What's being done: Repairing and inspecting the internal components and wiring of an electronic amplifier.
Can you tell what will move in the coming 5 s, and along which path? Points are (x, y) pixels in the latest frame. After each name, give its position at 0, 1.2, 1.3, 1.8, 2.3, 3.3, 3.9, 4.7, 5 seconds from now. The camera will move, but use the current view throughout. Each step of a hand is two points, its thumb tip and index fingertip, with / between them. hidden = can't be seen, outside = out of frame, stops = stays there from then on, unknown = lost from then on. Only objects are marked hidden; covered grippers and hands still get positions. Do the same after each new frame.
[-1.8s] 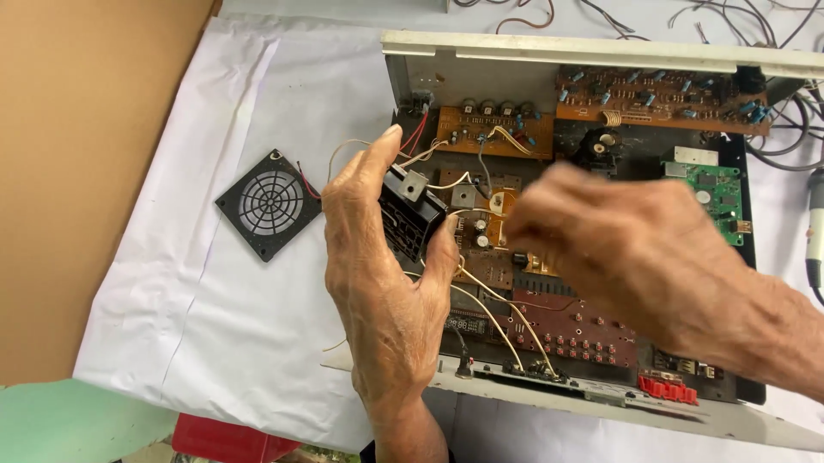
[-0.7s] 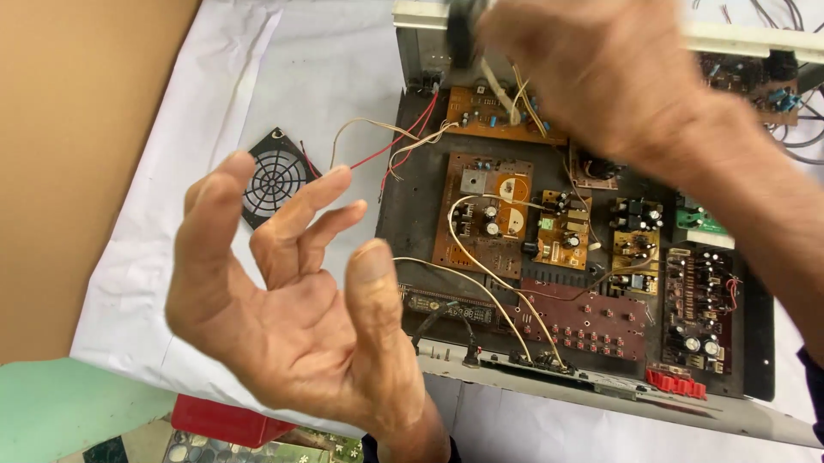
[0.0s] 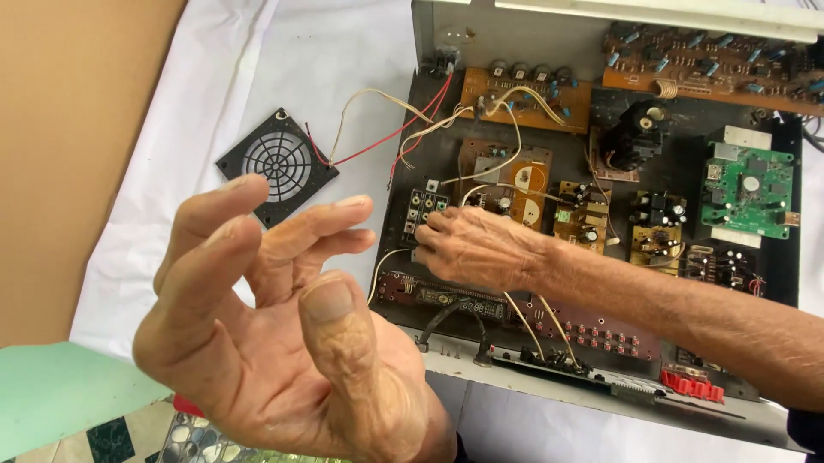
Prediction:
thin looped cream wire: (519, 144) (465, 165) (468, 165) (465, 166) (461, 167) (520, 112) (528, 142) stops
left hand: (329, 271)/(239, 239) (351, 280)/(297, 253) (351, 279)/(298, 251) (351, 278)/(317, 255) (349, 280)/(312, 256) (354, 287)/(323, 262) (356, 293)/(334, 269) (364, 285)/(345, 257) (370, 287)/(349, 259)
right hand: (434, 246)/(440, 252) (478, 136)/(482, 137) (477, 140)/(485, 144) (492, 171)/(466, 169) (498, 167)/(485, 172) (488, 163)/(492, 167) (517, 77)/(514, 82) (494, 91)/(484, 98) (506, 69)/(502, 56)

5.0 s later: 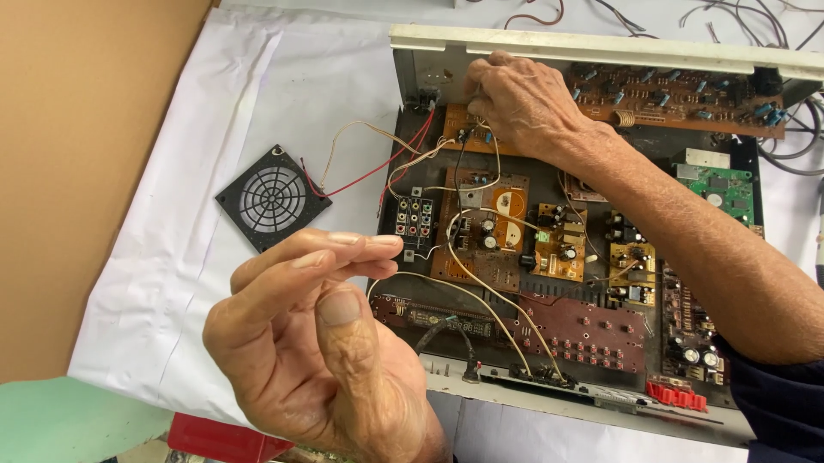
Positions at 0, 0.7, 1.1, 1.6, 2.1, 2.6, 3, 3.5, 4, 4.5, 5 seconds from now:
thin looped cream wire: (498, 167) (498, 168) (444, 188) (497, 174) (498, 176) (508, 157) (498, 169) (497, 188) (491, 184) (505, 170) (505, 170)
left hand: (337, 294)/(320, 271) (327, 301)/(304, 285) (313, 299)/(291, 281) (321, 300)/(302, 286) (325, 290)/(305, 276) (330, 292)/(309, 278) (343, 292)/(321, 274) (342, 288)/(320, 270) (335, 287)/(316, 277) (330, 285)/(315, 276) (328, 285)/(313, 272)
right hand: (477, 103)/(474, 92) (479, 127)/(470, 97) (432, 165)/(436, 152) (518, 142)/(524, 165) (490, 152)/(487, 135) (507, 153)/(506, 153) (503, 179)/(510, 175) (497, 160)/(490, 154) (493, 162)/(499, 165) (415, 228)/(424, 205) (419, 252)/(406, 207)

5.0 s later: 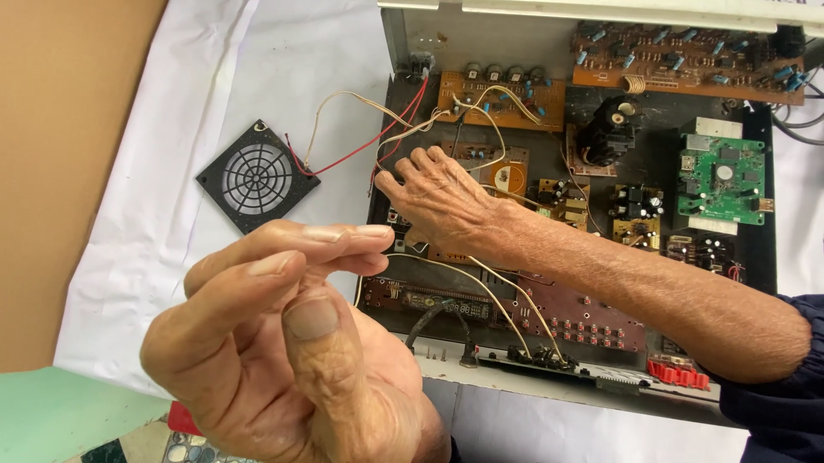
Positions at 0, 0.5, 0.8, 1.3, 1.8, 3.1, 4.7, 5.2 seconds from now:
left hand: (302, 292)/(283, 278) (318, 290)/(288, 280) (361, 297)/(335, 283) (450, 290)/(393, 267) (522, 280)/(438, 266) (509, 264)/(364, 153) unknown
right hand: (414, 235)/(399, 188) (493, 246)/(472, 190) (799, 269)/(769, 216) outside outside outside (610, 335)/(591, 346) (531, 318)/(508, 319)

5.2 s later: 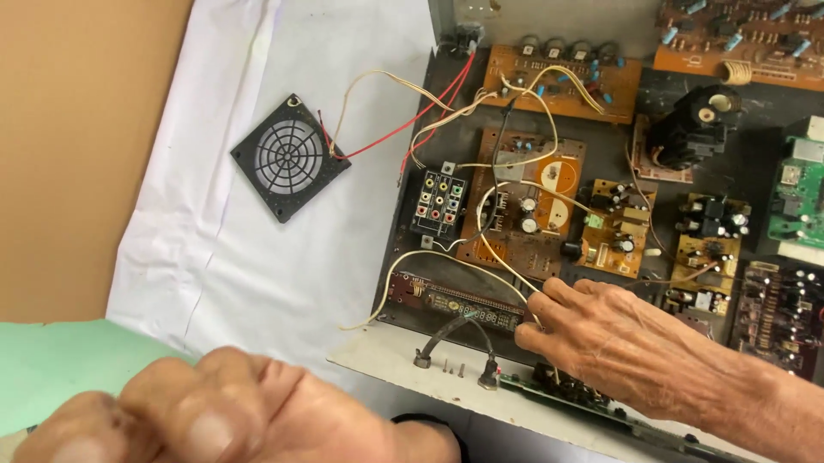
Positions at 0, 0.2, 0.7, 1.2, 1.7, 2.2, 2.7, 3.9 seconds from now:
long cream cable (first): (461, 261) (458, 258) (469, 228) (617, 186) outside (731, 267) (707, 278) (553, 398)
long cream cable (second): (489, 247) (489, 247) (489, 247) (489, 247) (489, 247) (489, 247) (489, 247) (508, 261)
right hand: (571, 341)/(545, 340) (556, 335)/(550, 343) (561, 282)/(537, 279) (717, 242)/(697, 246) outside outside (787, 305)/(744, 282) (576, 352)/(576, 352)

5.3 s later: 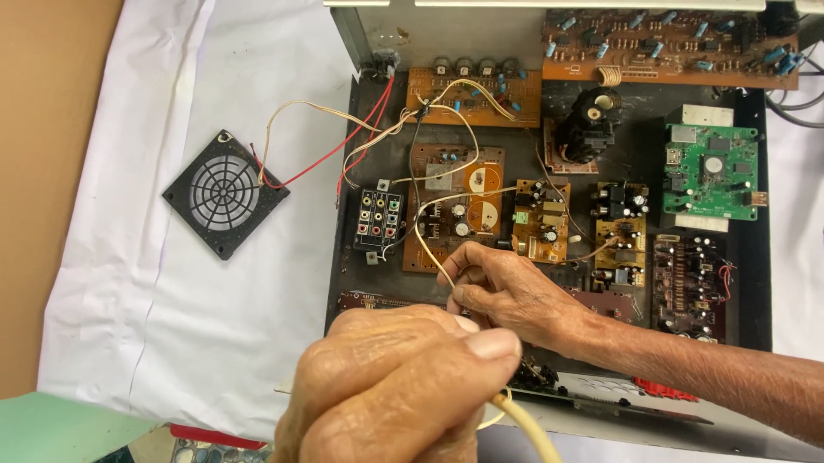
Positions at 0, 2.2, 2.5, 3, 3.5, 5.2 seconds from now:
long cream cable (first): (502, 401) (666, 272) (693, 289) (775, 321) (788, 360) (563, 317)
long cream cable (second): (430, 255) hidden (823, 338) outside outside (811, 287)
left hand: (485, 358)/(488, 338) (657, 299)/(640, 263) (663, 293)/(675, 274) (735, 330)/(758, 313) (722, 331)/(783, 348) outside

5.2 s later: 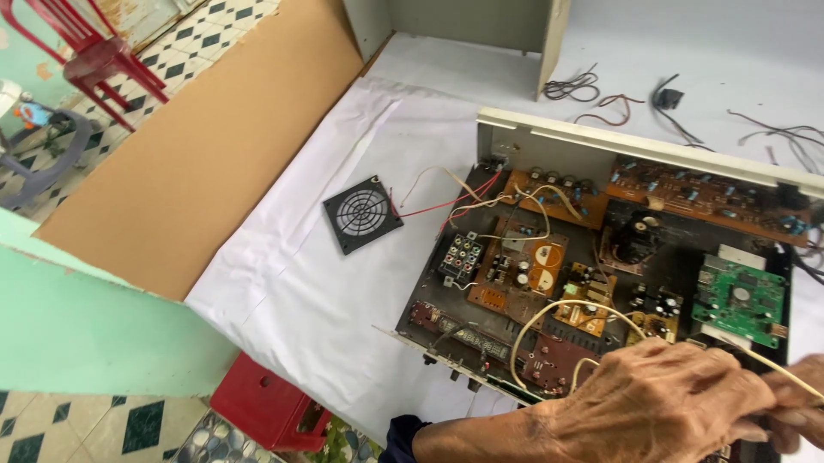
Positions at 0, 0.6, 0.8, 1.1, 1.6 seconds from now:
long cream cable (first): (579, 302) (657, 301) (660, 306) (593, 297) (559, 280)
long cream cable (second): (788, 376) (802, 374) outside outside outside
left hand: (758, 441)/(766, 405) (762, 377)/(767, 373) (735, 376)/(746, 364) (656, 367)/(670, 342) (614, 340)/(619, 320)
right hand: (779, 412)/(770, 389) (807, 362)/(764, 363) outside/(797, 357) outside/(811, 369) outside/(823, 373)

